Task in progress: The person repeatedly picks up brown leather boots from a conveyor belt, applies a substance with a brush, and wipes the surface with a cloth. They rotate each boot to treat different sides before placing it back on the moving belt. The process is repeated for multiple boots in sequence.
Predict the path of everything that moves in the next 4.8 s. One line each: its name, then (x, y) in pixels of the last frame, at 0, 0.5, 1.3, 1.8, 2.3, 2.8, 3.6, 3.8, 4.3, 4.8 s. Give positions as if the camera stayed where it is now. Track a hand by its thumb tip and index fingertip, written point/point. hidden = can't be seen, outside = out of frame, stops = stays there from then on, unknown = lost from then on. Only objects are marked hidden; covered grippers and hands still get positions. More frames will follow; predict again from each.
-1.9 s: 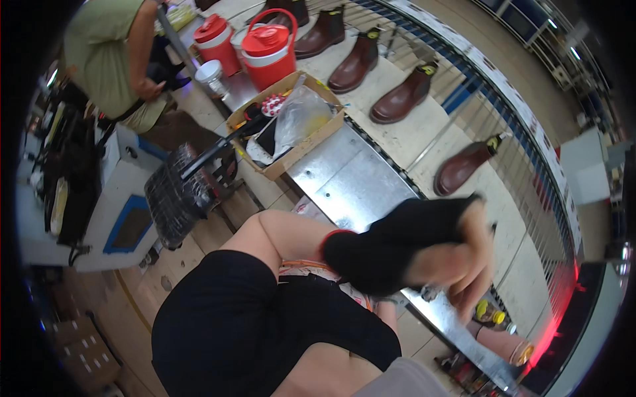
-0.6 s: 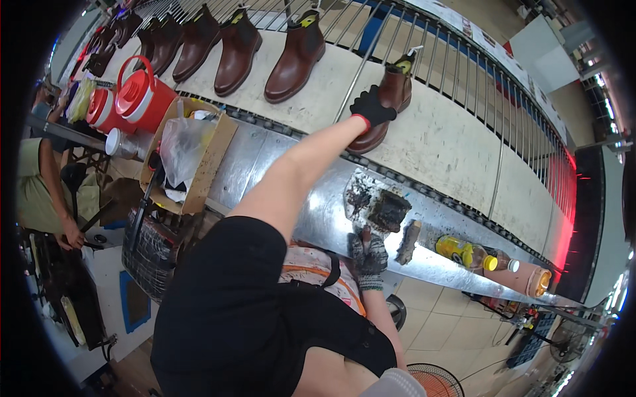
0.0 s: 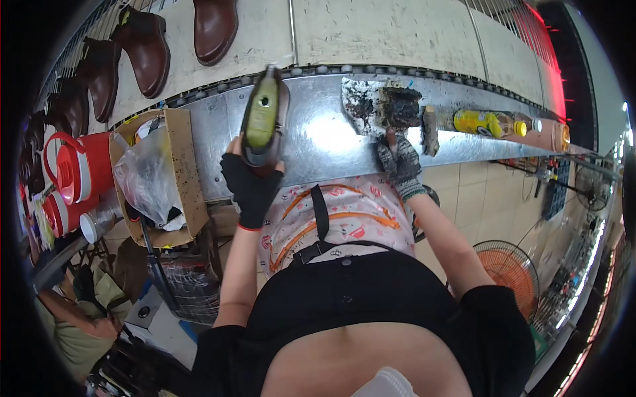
brown leather ankle boot: (265, 124) (265, 137) (265, 139) (263, 144) (265, 149) (275, 147) (308, 151) (305, 145) stops
syringe applicator with brown paste: (392, 142) (393, 134) (352, 133) (374, 127) (379, 90) (414, 143) (393, 118) (388, 118) stops
left hand: (279, 162)/(244, 137) (283, 161)/(250, 138) (286, 149)/(250, 131) (202, 71)/(250, 64) (205, 62)/(254, 85) (160, 106)/(226, 133) (208, 88)/(278, 143) (199, 86)/(276, 138) (202, 81)/(277, 135) (204, 80)/(281, 136)
right hand: (379, 148)/(384, 127) (377, 140)/(384, 126) (343, 149)/(345, 141) (359, 148)/(374, 115) (370, 100)/(389, 71) (408, 168)/(421, 144) (401, 189)/(395, 146) (399, 185)/(391, 144) (405, 172)/(391, 138) (393, 178)/(386, 141)

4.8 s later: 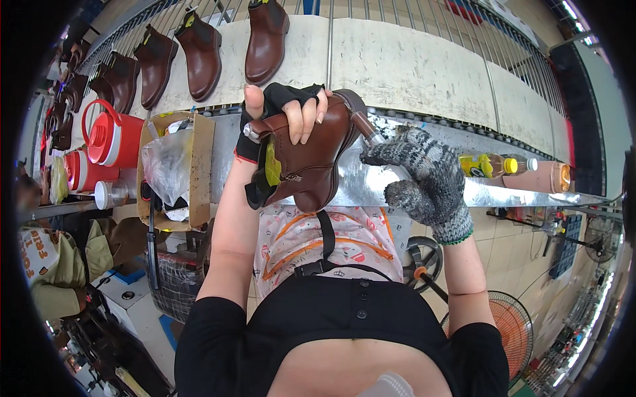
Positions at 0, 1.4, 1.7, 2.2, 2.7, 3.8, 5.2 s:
brown leather ankle boot: (306, 149) (283, 136) (278, 133) (272, 131) (270, 130) (289, 131) (314, 175)
syringe applicator with brown paste: (372, 134) (334, 130) (321, 134) (318, 148) (329, 165) (371, 176) (363, 182)
left hand: (238, 87)/(287, 143) (215, 73)/(253, 106) (206, 73)/(242, 99) (200, 79)/(238, 101) (195, 74)/(229, 88) (235, 78)/(222, 78) (284, 199)/(254, 182)
right hand: (375, 190)/(371, 156) (339, 177)/(335, 148) (326, 175)/(323, 150) (329, 175)/(316, 162) (343, 177)/(332, 174) (407, 164)/(372, 174) (376, 192)/(361, 187)

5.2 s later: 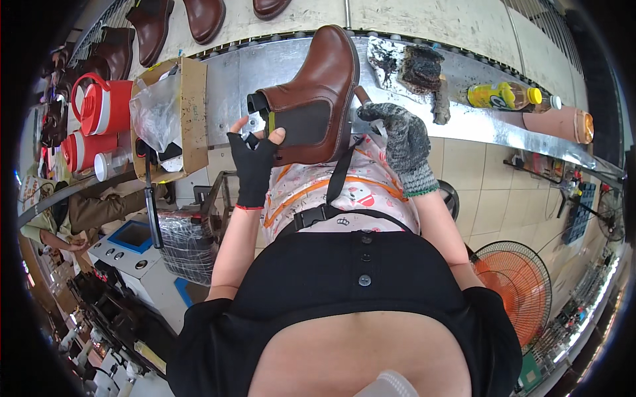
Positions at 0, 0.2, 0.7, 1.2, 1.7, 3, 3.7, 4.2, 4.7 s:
brown leather ankle boot: (314, 103) (313, 103) (316, 102) (336, 94) (335, 85) (284, 82) (293, 55) (289, 41) (296, 37)
syringe applicator with brown paste: (369, 105) (364, 112) (366, 136) (404, 146) (430, 151) (365, 38) (404, 6) (380, 3) outside
left hand: (281, 132)/(249, 118) (282, 134)/(256, 123) (303, 138)/(302, 117) (321, 115)/(322, 102) (307, 94)/(323, 95) (248, 136)/(240, 103) (240, 110)/(235, 82) (316, 56)/(286, 2) (310, 51)/(287, 3)
right hand: (384, 115)/(367, 113) (375, 130)/(364, 124) (382, 156)/(368, 148) (417, 176)/(404, 163) (452, 166)/(437, 152) (330, 75)/(343, 52) (317, 66)/(359, 22) (306, 66)/(336, 26) (298, 62)/(328, 21)

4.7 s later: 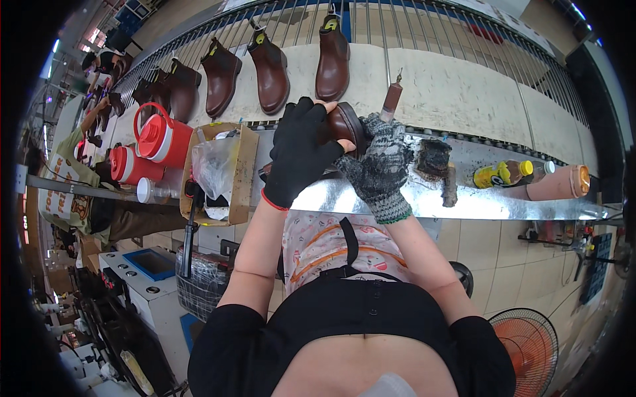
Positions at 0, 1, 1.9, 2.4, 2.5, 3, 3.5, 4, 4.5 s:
brown leather ankle boot: (338, 134) (325, 126) (304, 133) (310, 143) (314, 137) (312, 139) (390, 65) (416, 64) (408, 83)
syringe applicator with brown paste: (390, 105) (382, 87) (376, 77) (378, 82) (381, 77) (434, 164) (429, 185) (431, 187) (437, 183)
left hand: (347, 146)/(334, 107) (351, 154)/(326, 115) (389, 189)/(378, 141) (377, 226)/(379, 192) (354, 213)/(347, 184) (309, 172)/(295, 138) (383, 75)/(371, 58) (396, 82)/(399, 63) (327, 246)/(325, 235)
right hand: (337, 153)/(361, 123) (331, 140)/(350, 107) (334, 141)/(353, 107) (328, 142)/(349, 106) (335, 133)/(356, 96) (419, 173)/(442, 156) (414, 194)/(427, 177) (415, 194)/(436, 175) (422, 188)/(442, 171)

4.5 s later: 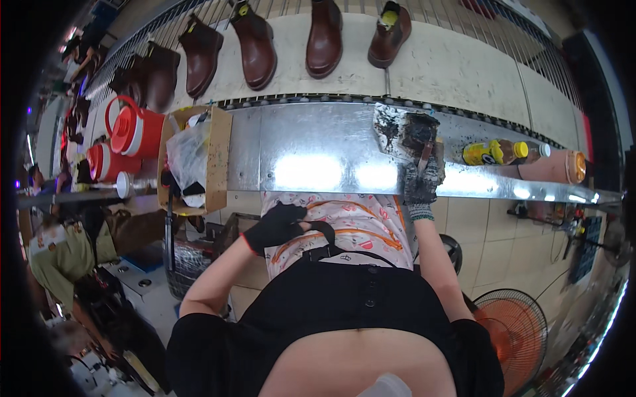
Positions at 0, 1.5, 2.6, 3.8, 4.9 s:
syringe applicator with brown paste: (424, 159) (425, 157) (425, 155) (406, 183) (379, 164)
brown leather ankle boot: (324, 38) (324, 38) (324, 38) (324, 38) (341, 42)
left hand: (308, 229)/(307, 217) (276, 275)/(282, 272) (287, 265)/(287, 258) (298, 242)/(300, 232) (356, 33)/(329, 26)
right hand: (408, 164)/(430, 146) (407, 166)/(429, 149) (410, 164)/(432, 147) (391, 191)/(398, 181) (366, 172)/(376, 148)

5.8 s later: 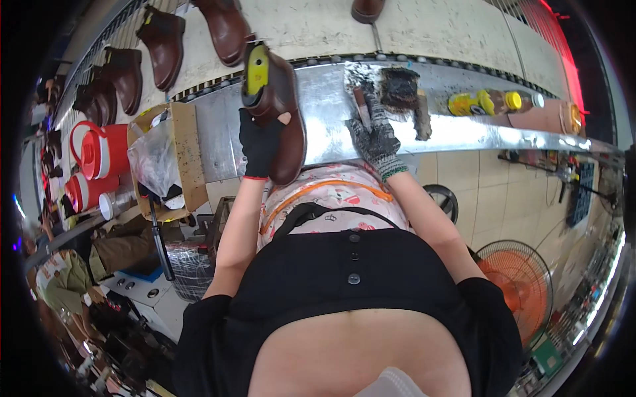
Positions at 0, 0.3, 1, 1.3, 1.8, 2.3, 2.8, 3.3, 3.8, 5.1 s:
syringe applicator with brown paste: (363, 109) (396, 136) (399, 135) (404, 132) (363, 95) (338, 90) (335, 86) (299, 87) (303, 108) (347, 135)
brown leather ankle boot: (276, 111) (275, 113) (273, 115) (266, 112) (275, 121) (274, 122) (271, 119) (252, 104) (249, 101) (267, 96)
left hand: (287, 113)/(259, 99) (203, 91)/(225, 74) (210, 38)/(256, 61) (155, 109)/(234, 107) (157, 133)/(245, 128) (157, 134)/(248, 128) (157, 126)/(245, 122) (156, 84)/(207, 85) (153, 84)/(194, 76) (188, 66)/(199, 58)
right hand: (352, 121)/(362, 95) (387, 148)/(404, 127) (393, 148)/(408, 130) (398, 146)/(400, 141) (390, 143)/(375, 118) (365, 148)/(351, 110) (364, 132)/(352, 105) (321, 118)/(305, 106) (321, 121)/(309, 119) (381, 112)/(349, 128)

